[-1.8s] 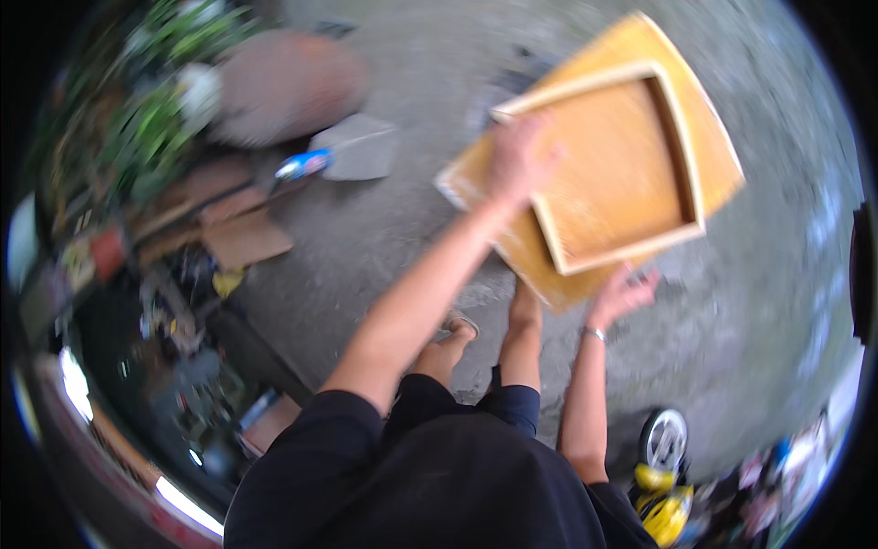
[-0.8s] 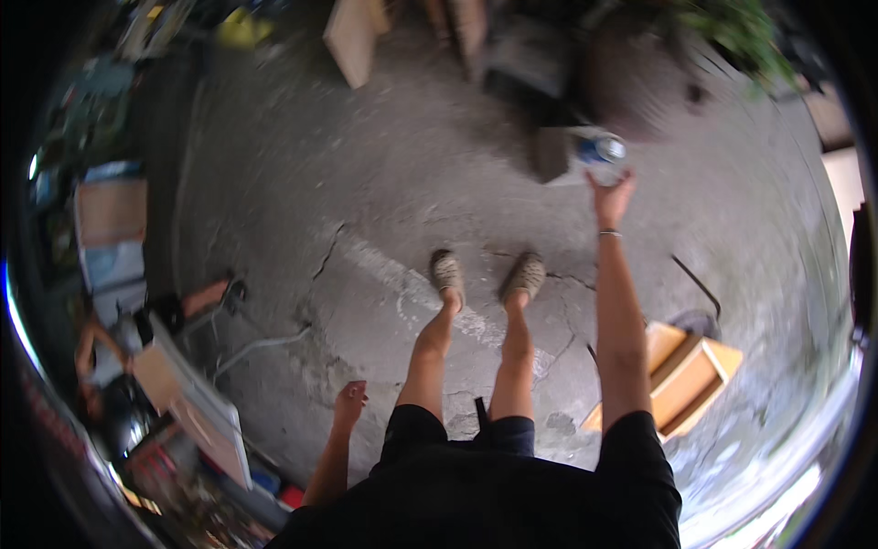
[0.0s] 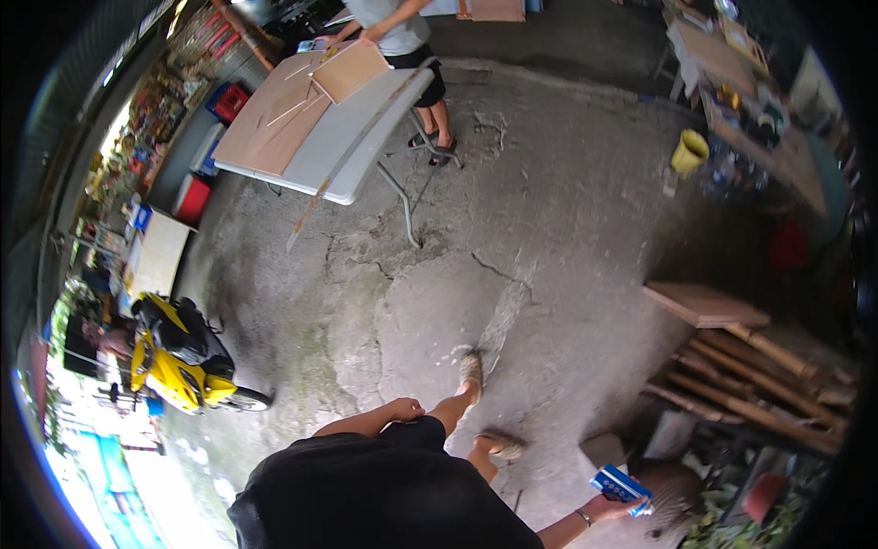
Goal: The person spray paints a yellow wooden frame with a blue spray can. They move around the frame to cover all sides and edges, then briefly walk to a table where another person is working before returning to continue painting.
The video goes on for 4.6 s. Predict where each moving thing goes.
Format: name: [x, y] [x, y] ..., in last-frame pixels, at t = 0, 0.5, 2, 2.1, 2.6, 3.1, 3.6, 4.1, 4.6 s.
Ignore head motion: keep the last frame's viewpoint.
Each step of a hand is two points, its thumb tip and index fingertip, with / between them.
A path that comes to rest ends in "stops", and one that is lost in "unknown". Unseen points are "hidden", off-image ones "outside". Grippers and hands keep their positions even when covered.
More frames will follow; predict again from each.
blue spray can: [621, 489] [618, 299] [349, 68] [337, 70] [316, 65] [317, 62] [321, 60] [324, 55] [333, 59]
left hand: [427, 412]/[420, 411] [426, 281]/[427, 287] [421, 225]/[432, 227] [423, 219]/[434, 219] [439, 184]/[449, 186] [440, 184]/[447, 186] [457, 149]/[457, 156] [458, 132]/[461, 138] [457, 141]/[462, 147]
right hand: [643, 497]/[641, 484] [675, 294]/[651, 278] [356, 65]/[358, 81] [344, 76]/[346, 90] [324, 79]/[323, 93] [326, 78]/[324, 87] [327, 74]/[329, 86] [329, 67]/[331, 73] [339, 70]/[340, 77]

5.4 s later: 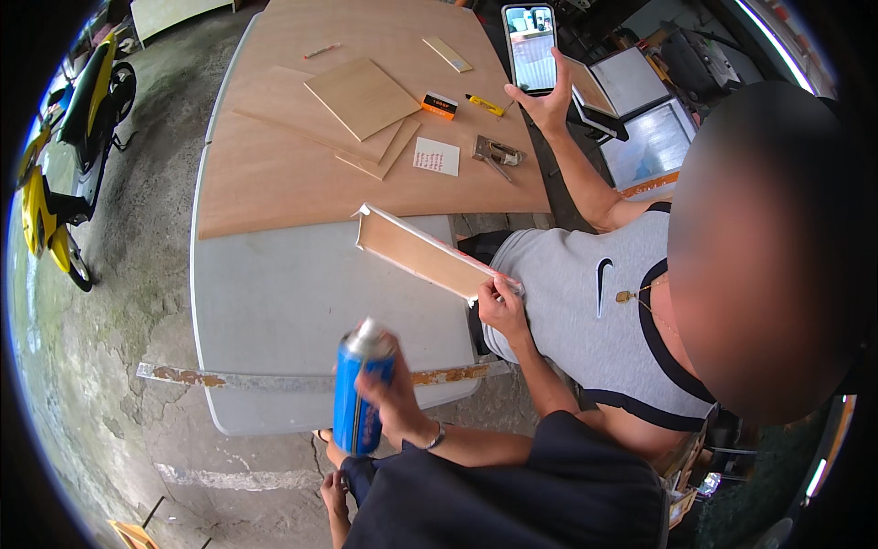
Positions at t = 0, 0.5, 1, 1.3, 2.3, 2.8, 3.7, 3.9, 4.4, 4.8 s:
blue spray can: [362, 391] [364, 405] [399, 343] [382, 379] [379, 366] [319, 480] [385, 338] [355, 442] [362, 417] [297, 485]
left hand: [336, 470]/[342, 471] [335, 462]/[342, 464] [337, 462]/[343, 462] [336, 462]/[342, 463] [328, 464]/[335, 463] [313, 481]/[321, 480] [311, 456]/[317, 457] [320, 453]/[327, 455] [314, 459]/[321, 457] [329, 515]/[313, 450]
right hand: [349, 389]/[357, 339] [356, 395]/[361, 336] [394, 334]/[406, 296] [372, 374]/[387, 317] [406, 343]/[378, 321] [339, 427]/[334, 397] [448, 295]/[390, 270] [388, 397]/[315, 335] [396, 368]/[341, 284] [278, 488]/[252, 398]

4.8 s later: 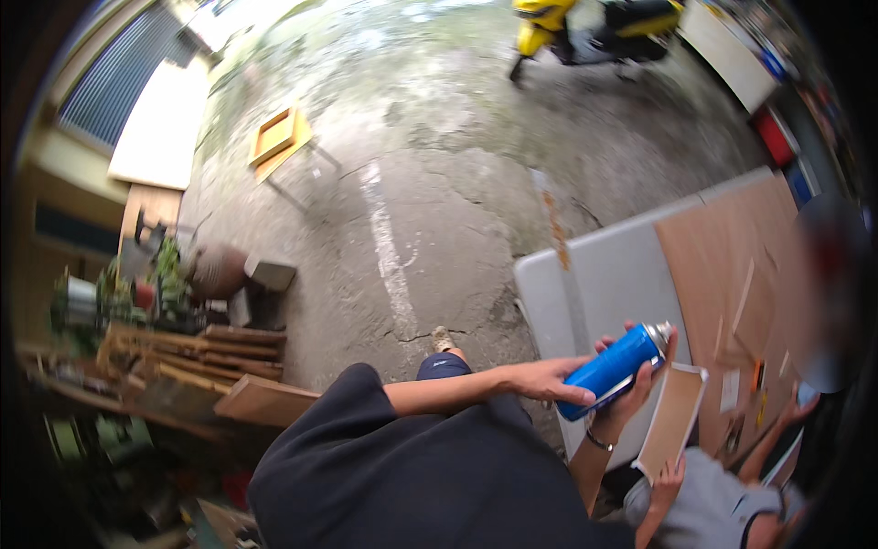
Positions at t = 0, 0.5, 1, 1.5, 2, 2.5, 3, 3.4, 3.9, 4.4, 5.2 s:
blue spray can: [613, 371] [542, 209] [319, 134] [313, 71] [325, 54] [331, 65] [325, 71] [323, 100] [314, 128] [316, 119] [316, 100]
left hand: [586, 399]/[601, 372] [398, 273]/[413, 267] [307, 297]/[311, 297] [342, 269]/[353, 276] [344, 189]/[351, 195] [346, 148]/[350, 154] [343, 160]/[349, 162] [304, 182]/[304, 187] [292, 193]/[295, 195] [295, 195]/[297, 197] [299, 197]/[301, 199]
right hand: [649, 363]/[673, 330] [560, 180]/[577, 165] [322, 106]/[348, 82] [307, 53]/[322, 43] [318, 47]/[328, 36] [324, 59]/[329, 49] [315, 67]/[320, 57] [316, 97]/[315, 86] [316, 136]/[306, 124] [314, 126]/[308, 113] [306, 98]/[307, 88]

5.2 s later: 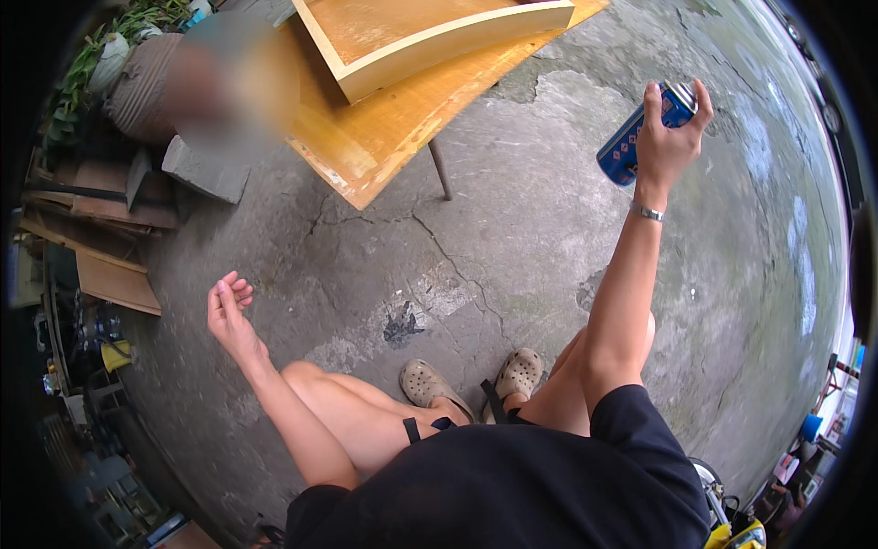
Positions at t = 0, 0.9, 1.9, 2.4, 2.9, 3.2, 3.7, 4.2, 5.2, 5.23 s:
blue spray can: [645, 133] [579, 187] [651, 120] [387, 276] [642, 129] [575, 171] [442, 214] [605, 150] [497, 200] [468, 206]
left hand: [219, 282]/[233, 273] [225, 273]/[238, 265] [228, 274]/[240, 267] [232, 260]/[246, 254] [229, 266]/[243, 259] unknown
right hand: [646, 86]/[689, 82] [564, 139]/[631, 113] [651, 72]/[696, 70] [368, 298]/[369, 220] [641, 82]/[682, 77] [559, 127]/[608, 99] [417, 217]/[447, 152] [596, 106]/[640, 86] [464, 177]/[514, 115] [433, 201]/[471, 134]

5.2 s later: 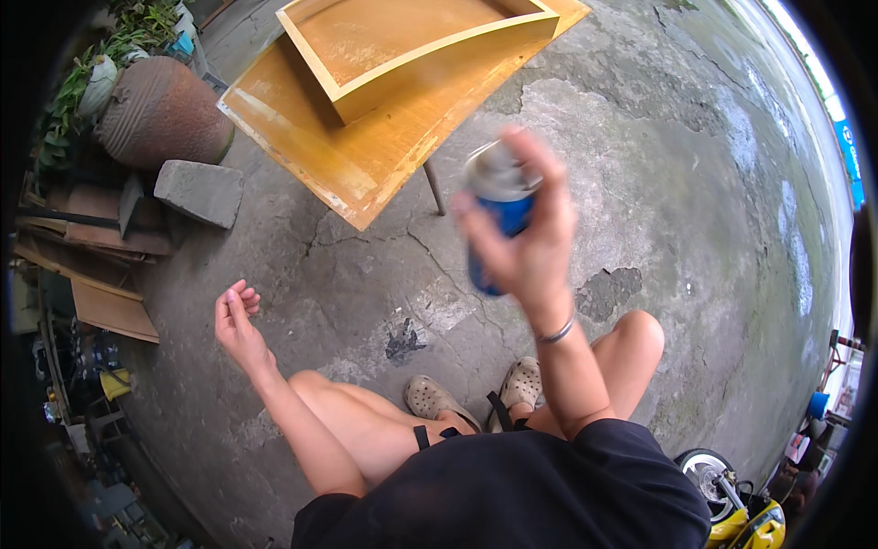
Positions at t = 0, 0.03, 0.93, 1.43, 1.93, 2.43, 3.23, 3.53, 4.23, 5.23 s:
blue spray can: [499, 215] [472, 223] [539, 199] [308, 344] [507, 94] [362, 99] [321, 126] [609, 43] [589, 31] [325, 122]
left hand: [228, 291]/[242, 282] [229, 290]/[242, 281] [270, 282]/[282, 280] [343, 487]/[296, 442] [313, 483]/[288, 438] [308, 458]/[281, 416] [323, 454]/[291, 413] [323, 452]/[292, 411] [319, 452]/[289, 415] [311, 454]/[289, 420]
right hand: [465, 195]/[513, 132] [436, 220]/[472, 153] [511, 166]/[551, 123] [259, 348]/[309, 154] [487, 41]/[564, 2] [336, 100]/[418, 22] [286, 160]/[359, 63] [581, 13]/[622, 2] [546, 10]/outside [293, 135]/[366, 54]

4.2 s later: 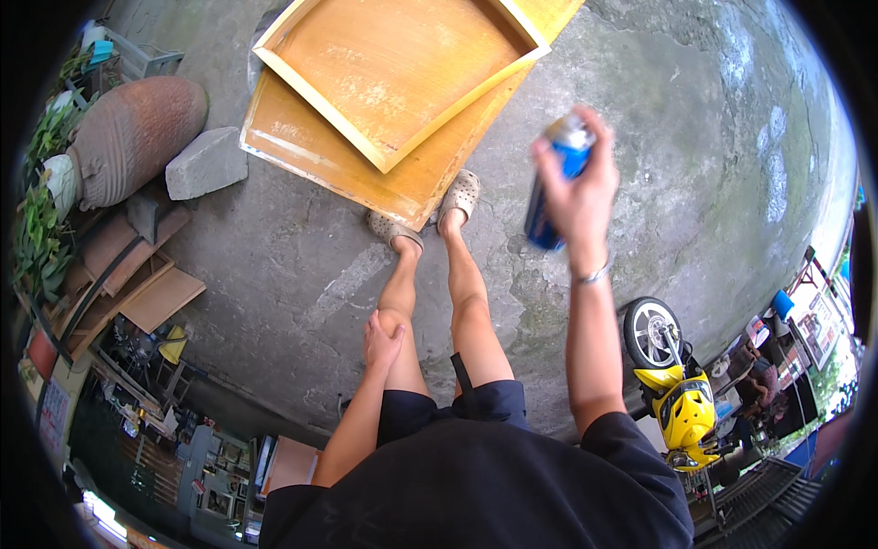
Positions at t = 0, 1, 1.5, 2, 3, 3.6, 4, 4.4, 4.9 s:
blue spray can: [557, 181] [432, 268] [399, 312] [520, 55] [363, 62] [364, 40] [406, 10] [391, 8] [342, 63]
left hand: [401, 326]/[374, 309] [395, 328]/[372, 311] [386, 319]/[354, 299] [370, 304]/[331, 269] [355, 288]/[320, 253] [351, 284]/[319, 247] [352, 286]/[318, 248] [350, 286]/[319, 249] [333, 272]/[310, 252]
right hand: [537, 145]/[575, 113] [407, 256]/[430, 210] [382, 306]/[388, 256] [561, 0]/[601, 15] [375, 16]/[431, 6] [361, 2]/outside outside outside [335, 28]/[386, 1]

